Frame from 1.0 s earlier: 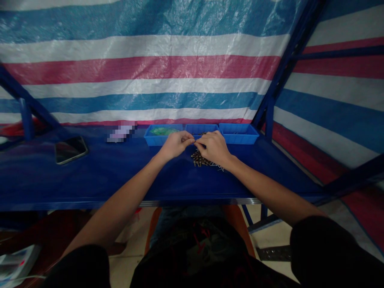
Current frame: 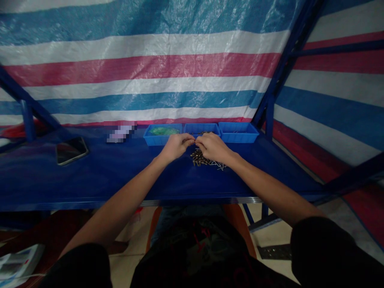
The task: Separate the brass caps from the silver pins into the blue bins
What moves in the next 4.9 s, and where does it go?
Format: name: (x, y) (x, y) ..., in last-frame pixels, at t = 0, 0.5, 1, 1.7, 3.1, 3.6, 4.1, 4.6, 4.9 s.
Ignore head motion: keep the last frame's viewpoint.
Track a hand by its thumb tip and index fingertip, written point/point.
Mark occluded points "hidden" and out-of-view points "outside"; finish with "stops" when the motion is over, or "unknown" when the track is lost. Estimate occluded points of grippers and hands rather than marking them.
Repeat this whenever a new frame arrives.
silver pin with brass cap: (196, 142) (195, 139) (208, 125) hidden hidden hidden hidden hidden hidden
silver pin with brass cap: hidden hidden hidden (193, 156) (193, 143) stops
left hand: (193, 141)/(196, 142) (193, 139)/(194, 141) (193, 148)/(194, 146) (192, 158)/(193, 157) (192, 145)/(194, 146) (190, 144)/(193, 148) (190, 143)/(194, 147) (191, 142)/(194, 145) (192, 140)/(192, 134)
right hand: (197, 144)/(197, 146) (196, 139)/(196, 140) (209, 127)/(208, 126) (205, 134)/(206, 137) (195, 145)/(195, 146) (192, 145)/(187, 145) (192, 146)/(187, 147) (193, 146)/(186, 146) (193, 145)/(188, 143)

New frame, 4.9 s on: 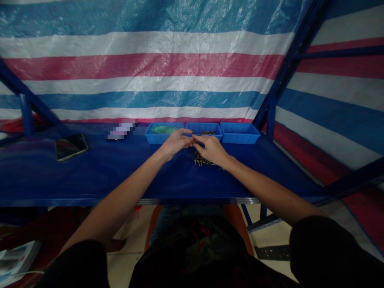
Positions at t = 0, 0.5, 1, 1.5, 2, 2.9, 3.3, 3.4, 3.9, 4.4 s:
silver pin with brass cap: (193, 140) (194, 141) (194, 140) (198, 134) hidden hidden hidden hidden hidden hidden
left hand: (194, 140)/(194, 134) (194, 141)/(194, 135) (195, 140)/(196, 137) (195, 139)/(196, 132) (195, 154)/(197, 151) (192, 139)/(192, 134) (194, 141)/(195, 138) (194, 141)/(196, 139) (195, 144)/(198, 144) (194, 141)/(196, 139)
right hand: (194, 145)/(190, 143) (195, 145)/(191, 143) (195, 144)/(192, 143) (201, 134)/(196, 131) (214, 128)/(210, 122) (196, 141)/(199, 141) (195, 142)/(198, 149) (194, 142)/(198, 149) (198, 144)/(198, 151) (198, 143)/(196, 142)

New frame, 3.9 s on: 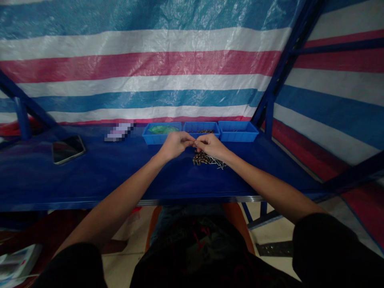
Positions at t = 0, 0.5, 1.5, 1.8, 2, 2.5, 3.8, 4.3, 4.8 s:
left hand: (193, 143)/(196, 143) (192, 140)/(193, 138) (192, 137)/(188, 147) (193, 139)/(190, 148) (193, 138)/(190, 148) (194, 137)/(192, 145) (192, 149)/(199, 149) (192, 149)/(193, 149) (192, 141)/(193, 140)
right hand: (195, 143)/(196, 150) (195, 143)/(194, 141) (194, 143)/(194, 147) (195, 146)/(195, 149) (196, 146)/(194, 150) (195, 141)/(198, 148) (208, 135)/(208, 138) (199, 140)/(197, 138) (197, 141)/(196, 143)

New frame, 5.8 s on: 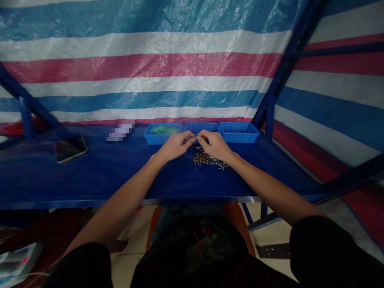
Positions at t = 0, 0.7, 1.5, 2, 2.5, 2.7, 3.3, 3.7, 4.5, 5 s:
silver pin with brass cap: (196, 138) (212, 124) hidden hidden hidden hidden hidden hidden hidden hidden
left hand: (195, 140)/(195, 142) (195, 148)/(202, 148) (197, 152)/(201, 152) (195, 153)/(200, 154) (195, 155)/(198, 156) (194, 155)/(198, 155) (199, 143)/(199, 145) (197, 141)/(198, 147) (198, 144)/(195, 151) (193, 139)/(193, 149)
right hand: (197, 138)/(196, 140) (213, 124)/(210, 127) (200, 136)/(198, 137) (199, 137)/(198, 139) (197, 140)/(197, 142) (198, 141)/(197, 143) (201, 134)/(199, 139) (198, 135)/(199, 142) (200, 138)/(200, 146) (198, 140)/(196, 145)

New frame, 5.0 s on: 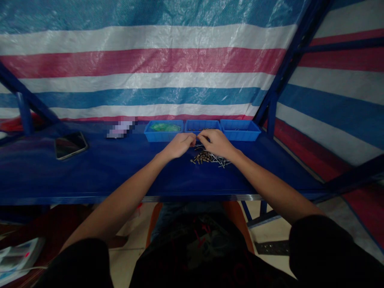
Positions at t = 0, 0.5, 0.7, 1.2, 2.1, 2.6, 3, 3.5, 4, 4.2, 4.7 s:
silver pin with brass cap: hidden hidden hidden hidden hidden hidden hidden (198, 145) (196, 139) (196, 138) (197, 135)
left hand: (194, 137)/(194, 147) (195, 138)/(194, 148) (195, 138)/(193, 148) (197, 139)/(194, 148) (196, 134)/(194, 142) (196, 134)/(192, 143) (196, 148)/(196, 146) (195, 145)/(197, 145) (197, 136)/(192, 139) (197, 135)/(193, 138) (196, 136)/(196, 140)
right hand: (199, 137)/(196, 142) (200, 142)/(202, 148) (200, 142)/(204, 149) (202, 142)/(205, 149) (201, 136)/(200, 142) (199, 136)/(198, 138) (215, 125)/(216, 122) (205, 132)/(205, 131) (196, 142)/(198, 141) (196, 140)/(199, 143) (198, 136)/(201, 144)

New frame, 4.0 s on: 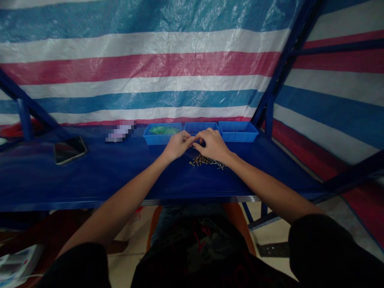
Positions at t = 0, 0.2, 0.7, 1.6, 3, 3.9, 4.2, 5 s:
silver pin with brass cap: (195, 141) (195, 140) (195, 137) (199, 132) hidden hidden hidden hidden
silver pin with brass cap: hidden hidden hidden hidden (193, 156) (195, 137) (194, 136) (202, 131)
left hand: (195, 138)/(191, 141) (195, 137)/(192, 141) (194, 139)/(195, 143) (194, 137)/(194, 144) (191, 157)/(192, 157) (194, 139)/(195, 138) (192, 135)/(193, 140) (191, 149)/(193, 151)
right hand: (194, 144)/(196, 144) (195, 143)/(197, 145) (197, 138)/(199, 146) (202, 131)/(201, 135) (198, 138)/(198, 138) (195, 137)/(198, 145) (196, 138)/(195, 137) (203, 132)/(203, 129)

